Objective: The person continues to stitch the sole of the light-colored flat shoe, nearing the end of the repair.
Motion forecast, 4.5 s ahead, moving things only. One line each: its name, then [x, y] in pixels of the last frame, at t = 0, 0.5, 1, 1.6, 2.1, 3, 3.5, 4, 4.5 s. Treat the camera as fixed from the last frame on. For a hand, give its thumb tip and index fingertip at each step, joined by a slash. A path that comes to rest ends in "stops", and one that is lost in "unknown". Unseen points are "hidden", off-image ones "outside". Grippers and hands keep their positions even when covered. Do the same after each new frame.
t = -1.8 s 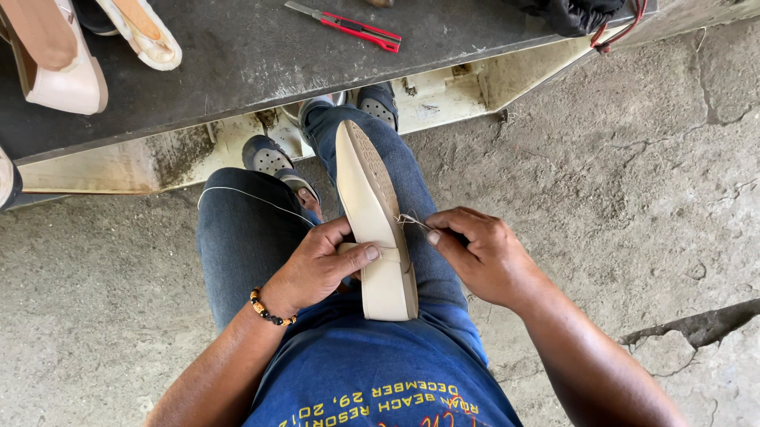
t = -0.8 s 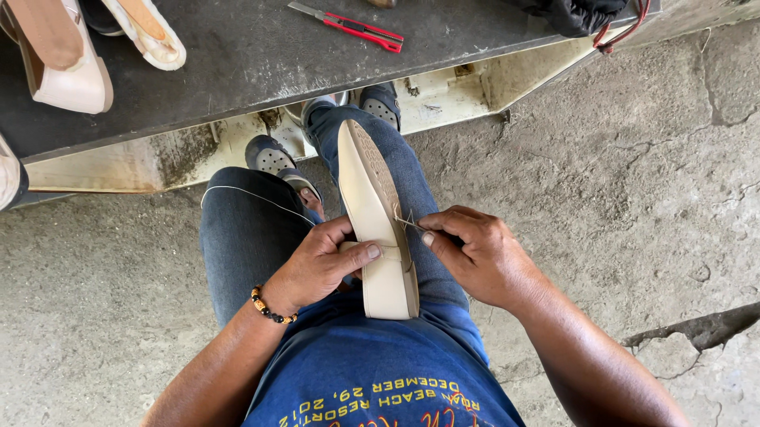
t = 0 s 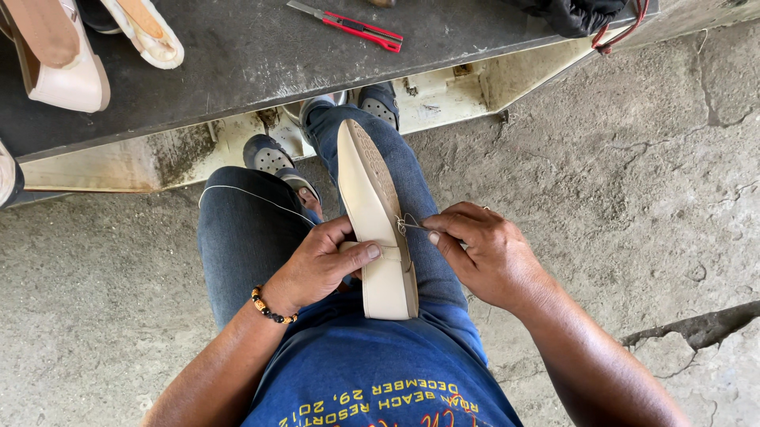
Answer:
cream flat shoe with strap: [376, 219] [377, 219] [377, 220] [375, 219] [382, 218] [378, 220] [379, 219] [421, 215] [435, 212]
stitching awl: [429, 230] [428, 231] [429, 229] [537, 242] [428, 207] [418, 221] [410, 223] [487, 207] [495, 226]
white thread: [405, 222] [406, 223] [408, 221] [445, 212] [405, 214] [340, 233] [336, 219] [284, 225] [363, 234]
left hand: [374, 248]/[377, 240] [375, 248]/[379, 240] [375, 248]/[378, 240] [373, 249]/[375, 247] [376, 258]/[382, 245] [272, 230]/[267, 257] [321, 211]/[292, 226] [399, 258]/[393, 244] [352, 241]/[348, 250]
right hand: [431, 232]/[424, 226] [430, 234]/[423, 228] [432, 233]/[425, 225] [544, 238]/[499, 240] [421, 216]/[413, 184] [381, 243]/[414, 234] [388, 240]/[413, 237] [479, 214]/[466, 222] [443, 239]/[470, 203]

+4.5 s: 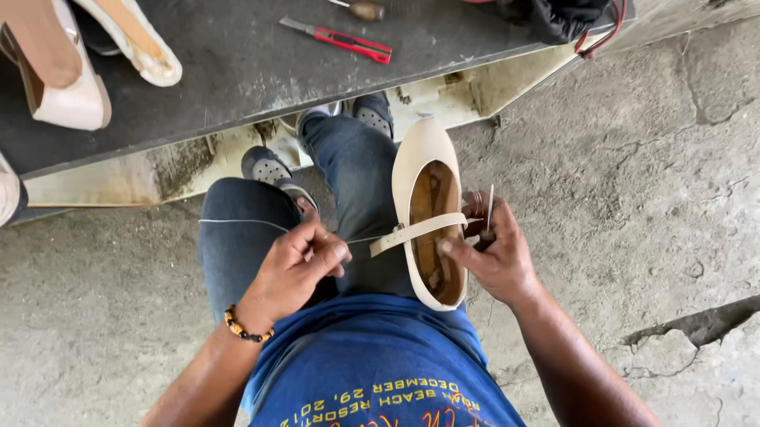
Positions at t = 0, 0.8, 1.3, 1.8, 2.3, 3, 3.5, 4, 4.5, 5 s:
cream flat shoe with strap: [429, 216] [351, 236] [315, 264] [284, 293] [290, 291] [300, 295] [302, 290] [301, 283] [311, 290] [311, 290]
stitching awl: [488, 228] [396, 222] [374, 248] [341, 281] [336, 286] [353, 280] [332, 279] [332, 266] [348, 270] [349, 269]
white thread: [360, 240] [331, 254] [331, 254] [331, 254] [331, 254] [331, 254] [331, 254] [331, 254] [276, 302] [280, 275]
left hand: [348, 246]/[345, 256] [377, 305]/[362, 284] [330, 293]/[324, 287] [277, 324]/[296, 295] [280, 320]/[295, 296] [306, 299]/[319, 288] [314, 296]/[317, 278] [310, 287]/[311, 269] [271, 317]/[267, 315] [293, 300]/[293, 289]
right hand: [437, 242]/[463, 206] [382, 246]/[385, 241] [356, 261]/[337, 253] [346, 297]/[333, 273] [343, 293]/[323, 279] [374, 283]/[342, 272] [358, 277]/[328, 278] [338, 272]/[331, 265] [343, 271]/[344, 271] [349, 274]/[365, 273]

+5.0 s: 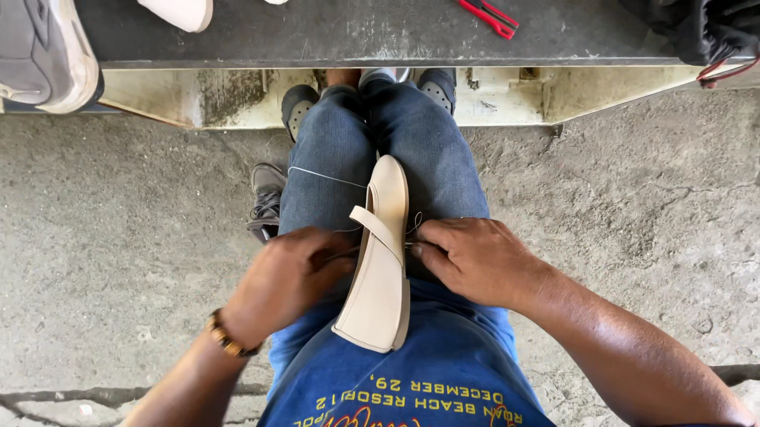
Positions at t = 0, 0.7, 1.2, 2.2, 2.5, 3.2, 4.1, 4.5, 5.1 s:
stitching awl: [417, 246] [409, 246] [460, 248] [432, 247] [432, 250] [413, 245] [409, 252] [458, 250] [422, 269]
white thread: [346, 234] [413, 223] [422, 245] [414, 247] [410, 247] [425, 217] [417, 226] stops
left hand: [357, 263]/[356, 252] [377, 260]/[384, 248] [368, 263]/[362, 269] [372, 272]/[372, 259] [371, 266]/[372, 259] [348, 262]/[328, 294] [362, 260]/[339, 243] [381, 289]/[376, 264] [364, 287]/[370, 264]
right hand: [417, 251]/[430, 254] [410, 248]/[423, 251] [474, 253]/[451, 280] [439, 252]/[427, 242] [442, 254]/[432, 250] [409, 254]/[436, 264] [411, 258]/[427, 270] [463, 261]/[437, 245] [428, 274]/[405, 251]

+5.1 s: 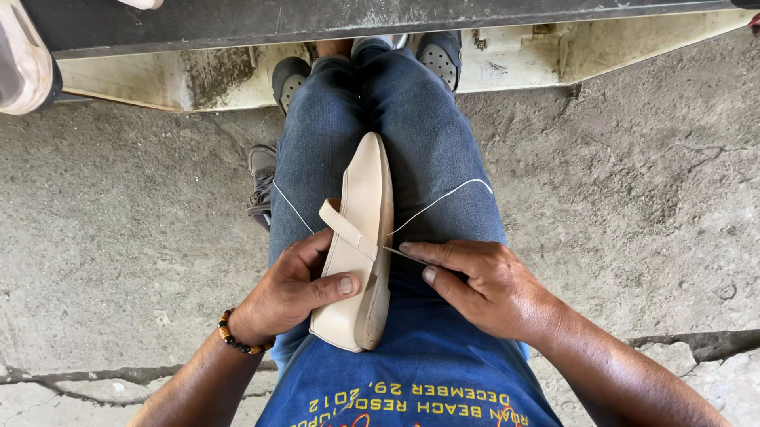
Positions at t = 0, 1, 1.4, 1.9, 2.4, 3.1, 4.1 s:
cream flat shoe with strap: [359, 244] [359, 244] [358, 245] [373, 238] [370, 239] [369, 237] [441, 194]
stitching awl: [419, 261] [384, 246] [384, 244] [413, 237] [422, 249] [436, 267] [482, 221]
white thread: [418, 215] [418, 215] [418, 215] [330, 264] [404, 210] [401, 220] [335, 229]
left hand: [358, 281]/[365, 255] [372, 266]/[372, 241] [371, 260]/[369, 232] [296, 282]/[312, 283] [377, 253]/[381, 245] [386, 274]/[383, 231] [454, 239]/[467, 217]
right hand: [425, 266]/[401, 242] [415, 254]/[380, 244] [399, 250]/[385, 243] [422, 245]/[419, 238] [405, 244]/[436, 245] [428, 276]/[450, 292] [459, 243]/[479, 215]

